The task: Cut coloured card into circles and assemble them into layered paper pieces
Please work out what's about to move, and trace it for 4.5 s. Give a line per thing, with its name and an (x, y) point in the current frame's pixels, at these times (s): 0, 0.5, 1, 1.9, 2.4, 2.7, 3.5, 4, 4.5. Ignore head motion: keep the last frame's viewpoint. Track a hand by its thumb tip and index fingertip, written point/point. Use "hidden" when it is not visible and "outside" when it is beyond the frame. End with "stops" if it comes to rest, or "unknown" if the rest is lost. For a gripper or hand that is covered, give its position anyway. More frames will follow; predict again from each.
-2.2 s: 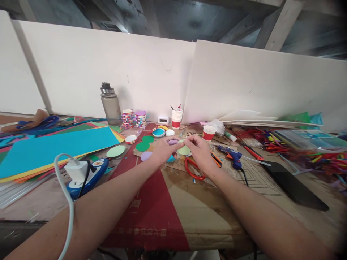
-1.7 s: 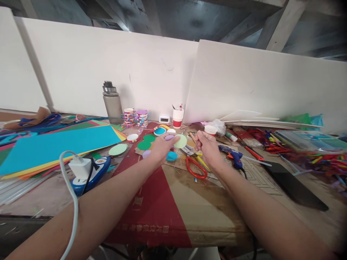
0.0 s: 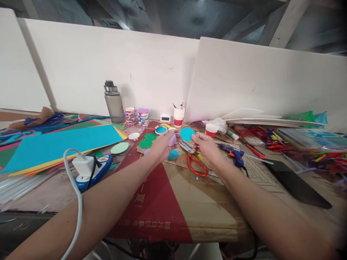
left hand: (178, 131)/(178, 132) (184, 135)/(178, 135) (188, 137)/(183, 138) (181, 136)/(175, 135) (188, 137)/(184, 137) (187, 138)/(185, 136) (189, 138)/(184, 140) (189, 139)/(185, 140) (172, 122)/(176, 134)
right hand: (189, 134)/(195, 143) (189, 134)/(189, 139) (187, 137)/(189, 143) (192, 134)/(194, 135) (187, 138)/(190, 138) (187, 138)/(188, 139) (187, 138)/(190, 141) stops

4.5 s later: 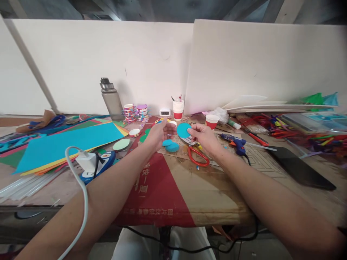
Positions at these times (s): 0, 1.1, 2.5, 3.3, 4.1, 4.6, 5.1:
blue and pale green card circle: (184, 130) (188, 130) (180, 135) (179, 150) (184, 132) stops
dark green and purple card circle: hidden (175, 132) hidden hidden (177, 153) stops
left hand: (169, 114)/(175, 127) (179, 128)/(177, 132) (178, 123)/(186, 131) (169, 134)/(164, 130) (181, 138)/(180, 123) (190, 142)/(187, 124) (187, 132)/(185, 123)
right hand: (185, 129)/(190, 133) (188, 128)/(191, 132) (185, 133)/(186, 135) (182, 149)/(181, 148) (186, 130)/(190, 131) stops

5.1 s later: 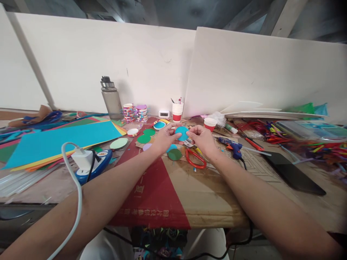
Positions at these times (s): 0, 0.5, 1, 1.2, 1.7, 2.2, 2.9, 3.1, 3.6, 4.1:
left hand: (185, 134)/(183, 125) (185, 133)/(185, 126) (182, 129)/(183, 129) (181, 128)/(184, 130) (183, 128)/(184, 130) (179, 123)/(185, 129) (179, 122)/(185, 125) (176, 120)/(185, 128) (179, 124)/(186, 133) (182, 128)/(187, 137)
right hand: (186, 132)/(190, 133) (185, 132)/(190, 134) (185, 132)/(190, 134) (185, 133)/(190, 134) (186, 133)/(187, 132) (183, 131)/(187, 132) (185, 132)/(186, 129) (185, 133)/(183, 130) (183, 136)/(178, 129) (184, 135)/(180, 133)

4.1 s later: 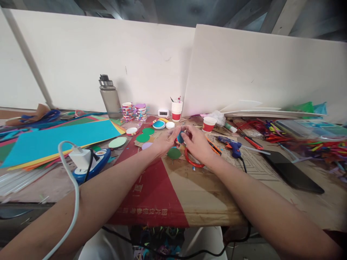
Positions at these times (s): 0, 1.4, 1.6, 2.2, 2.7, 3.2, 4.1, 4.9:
blue and pale green card circle: (181, 136) (178, 135) (177, 133) (180, 131) (177, 153) (176, 155) (176, 119) (179, 110)
red-rimmed round piece with purple top: (178, 139) hidden hidden (171, 132) (161, 143) (158, 158) stops
left hand: (181, 127)/(186, 136) (176, 122)/(182, 137) (174, 120)/(178, 138) (172, 121)/(176, 129) (171, 139)/(169, 142) (174, 139)/(170, 143) (181, 129)/(183, 130) (176, 125)/(186, 129)
right hand: (183, 134)/(179, 131) (186, 137)/(184, 131) (179, 137)/(180, 131) (188, 129)/(186, 132) (180, 145)/(178, 149) (178, 156)/(178, 154) (180, 138)/(177, 125) (175, 138)/(179, 120)

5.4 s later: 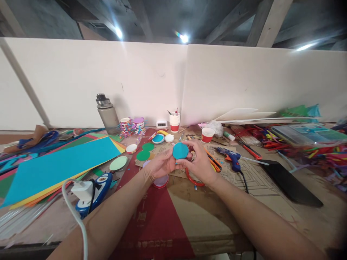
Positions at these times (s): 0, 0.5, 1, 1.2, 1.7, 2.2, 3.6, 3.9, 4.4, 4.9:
blue and pale green card circle: (181, 151) (181, 150) (183, 148) (177, 160) (175, 177) stops
dark green and purple card circle: hidden hidden (172, 144) (162, 140) (169, 140) (172, 145) (178, 150) (174, 146) (168, 141) (165, 144)
left hand: (175, 148)/(185, 151) (179, 147)/(181, 147) (172, 141)/(173, 142) (159, 136)/(167, 135) (165, 137)/(172, 136) (172, 144)/(174, 142) (180, 152)/(185, 150) (177, 147)/(180, 147) (169, 142)/(168, 142) (171, 144)/(169, 143)
right hand: (176, 160)/(181, 144) (179, 157)/(179, 143) (180, 155)/(183, 143) (177, 167)/(176, 157) (174, 176)/(172, 163) (179, 155)/(179, 157) (182, 151)/(184, 154) (179, 153)/(182, 155) (226, 157)/(232, 158) (233, 156)/(231, 155)

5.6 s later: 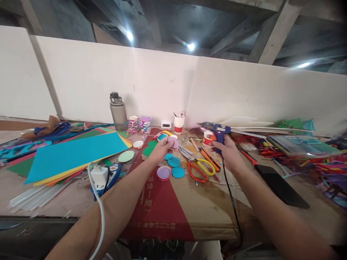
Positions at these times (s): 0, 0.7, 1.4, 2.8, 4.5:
blue hot glue gun: (218, 133) (203, 142) (202, 143) (202, 143) hidden
right hand: (211, 141)/(214, 136) (199, 153)/(198, 143) stops

